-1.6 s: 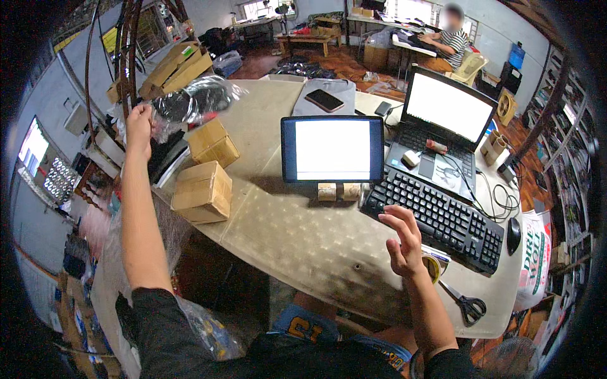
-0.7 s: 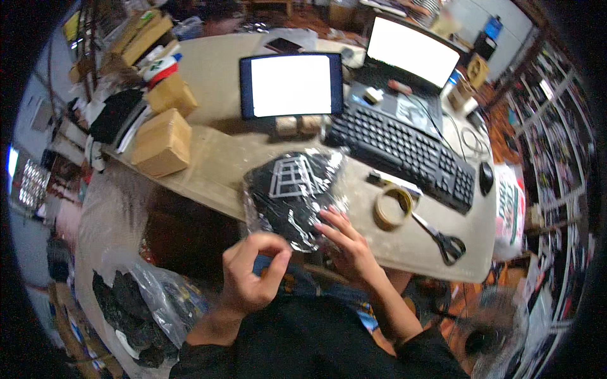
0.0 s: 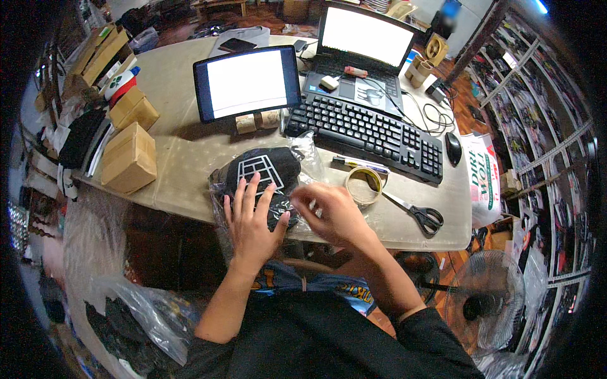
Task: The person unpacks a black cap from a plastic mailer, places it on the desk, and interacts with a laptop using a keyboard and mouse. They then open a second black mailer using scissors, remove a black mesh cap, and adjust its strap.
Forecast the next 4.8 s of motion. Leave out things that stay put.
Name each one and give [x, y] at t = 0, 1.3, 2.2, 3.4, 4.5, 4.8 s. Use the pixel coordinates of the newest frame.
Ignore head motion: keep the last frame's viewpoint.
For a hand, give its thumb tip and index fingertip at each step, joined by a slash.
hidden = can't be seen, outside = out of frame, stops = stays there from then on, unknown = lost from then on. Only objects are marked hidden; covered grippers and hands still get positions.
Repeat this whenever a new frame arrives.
black cap with white grid logo: [264, 182] [233, 200] [232, 168] [241, 203] [255, 215] [245, 208]
clear plastic cap bag: [264, 188] [232, 207] hidden hidden hidden hidden
left hand: [284, 215]/[272, 186] [188, 228]/[181, 219] unknown
right hand: [307, 204]/[304, 192] [269, 198]/[277, 174] [270, 200]/[275, 175] [280, 223]/[286, 164] [262, 246]/[263, 199] [251, 242]/[255, 198]

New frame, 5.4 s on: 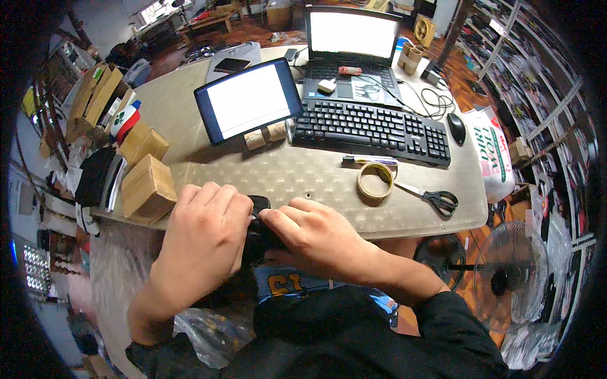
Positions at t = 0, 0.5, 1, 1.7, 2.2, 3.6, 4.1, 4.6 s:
black cap with white grid logo: [258, 232] [300, 187] [314, 209] [130, 110] stops
black computer mouse: [456, 129] [456, 129] [456, 129] [456, 129] [456, 129] [450, 118] stops
left hand: [241, 223]/[237, 215] [111, 337]/[108, 336] [187, 362]/[187, 361] [139, 344]/[131, 338] [183, 242]/[182, 220] [383, 128]/[384, 102] [416, 171]/[413, 155] [415, 178]/[412, 156]
right hand: [277, 252]/[265, 217] [283, 233]/[274, 198] [278, 206]/[268, 176] [251, 111]/[242, 119] [472, 120]/[475, 119] [444, 120]/[448, 114] [450, 127]/[453, 120] [452, 127]/[455, 120]

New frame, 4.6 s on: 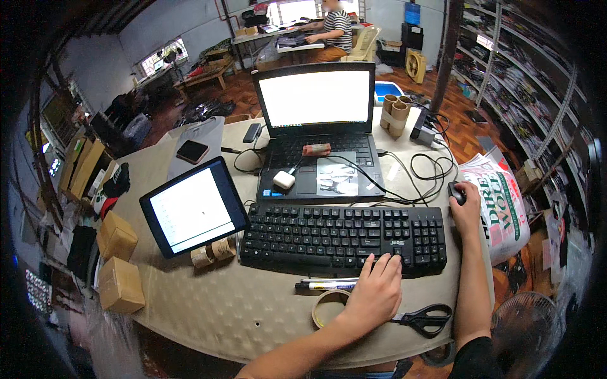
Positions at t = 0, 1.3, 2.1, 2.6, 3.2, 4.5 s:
black mailer with white shipping label: hidden hidden hidden [404, 374] [372, 369] [423, 359]
left hand: [399, 290]/[397, 263] [390, 283]/[376, 236] [384, 284]/[379, 232] [415, 317]/[434, 290] [451, 325]/[479, 308] [393, 374]/[403, 364]
right hand: [455, 199]/[459, 187] [455, 197]/[460, 187] [467, 186]/[477, 173] [424, 361]/[422, 363] outside [435, 376]/[434, 376]

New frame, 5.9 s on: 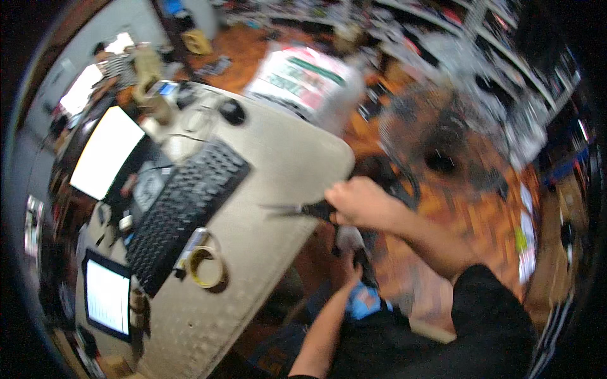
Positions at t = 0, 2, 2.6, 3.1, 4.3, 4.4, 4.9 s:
black-handled scissors: [315, 209] [401, 277] [394, 229] [301, 245] [253, 219] [258, 216] [250, 217]
black mailer with white shipping label: [352, 246] [345, 256] [275, 333] [155, 373] [192, 337] [190, 337] [188, 345]
left hand: [357, 264]/[351, 249] [327, 259]/[336, 258] [257, 319]/[284, 306] outside/[180, 365] [171, 324]/[169, 320] [173, 321]/[171, 316] [173, 319]/[170, 314]
right hand: [341, 216]/[342, 204] [393, 270]/[395, 281] [396, 200]/[396, 205] [298, 222]/[309, 215] [295, 185]/[287, 180] [305, 182]/[295, 178] [303, 168]/[291, 157]

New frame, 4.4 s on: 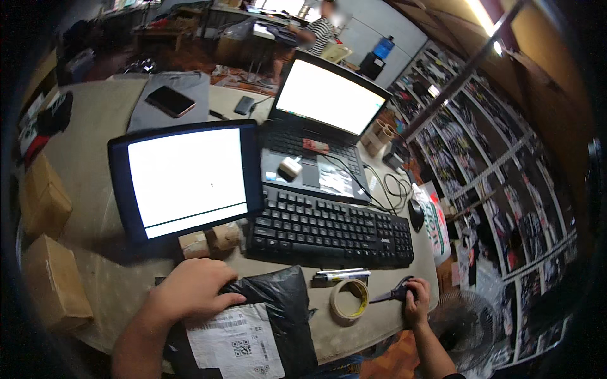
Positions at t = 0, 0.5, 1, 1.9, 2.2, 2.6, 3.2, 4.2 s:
black mailer with white shipping label: [243, 330] [237, 335] [241, 330] [232, 327] [230, 330] [228, 336] [229, 333] [233, 332]
left hand: [243, 300]/[227, 286] [243, 297]/[229, 283] [237, 292]/[224, 275] [211, 295]/[217, 277] [210, 294]/[218, 275] [218, 289]/[223, 270] [215, 288]/[220, 268] [215, 306]/[226, 290]
right hand: [410, 293]/[409, 286] [420, 287]/[421, 276] [433, 276]/[435, 268] [434, 269]/[428, 266] stops

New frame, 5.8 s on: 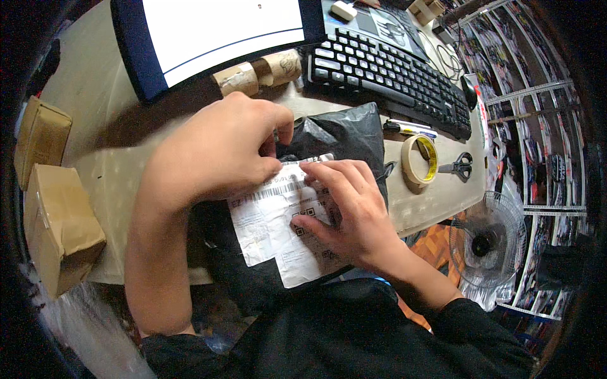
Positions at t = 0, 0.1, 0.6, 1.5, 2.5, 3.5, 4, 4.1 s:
left hand: [273, 166]/[273, 138] [270, 168]/[277, 143] [272, 179]/[286, 157] [303, 172]/[300, 154] [297, 164]/[295, 149] [307, 164]/[302, 146] [301, 166]/[300, 147] [302, 166]/[299, 147]
right hand: [303, 215]/[308, 167] [305, 214]/[311, 171] [313, 199]/[324, 165] [313, 190]/[319, 175] [311, 188]/[319, 172] [313, 183]/[317, 166] [311, 188]/[318, 173] [311, 187]/[318, 172]

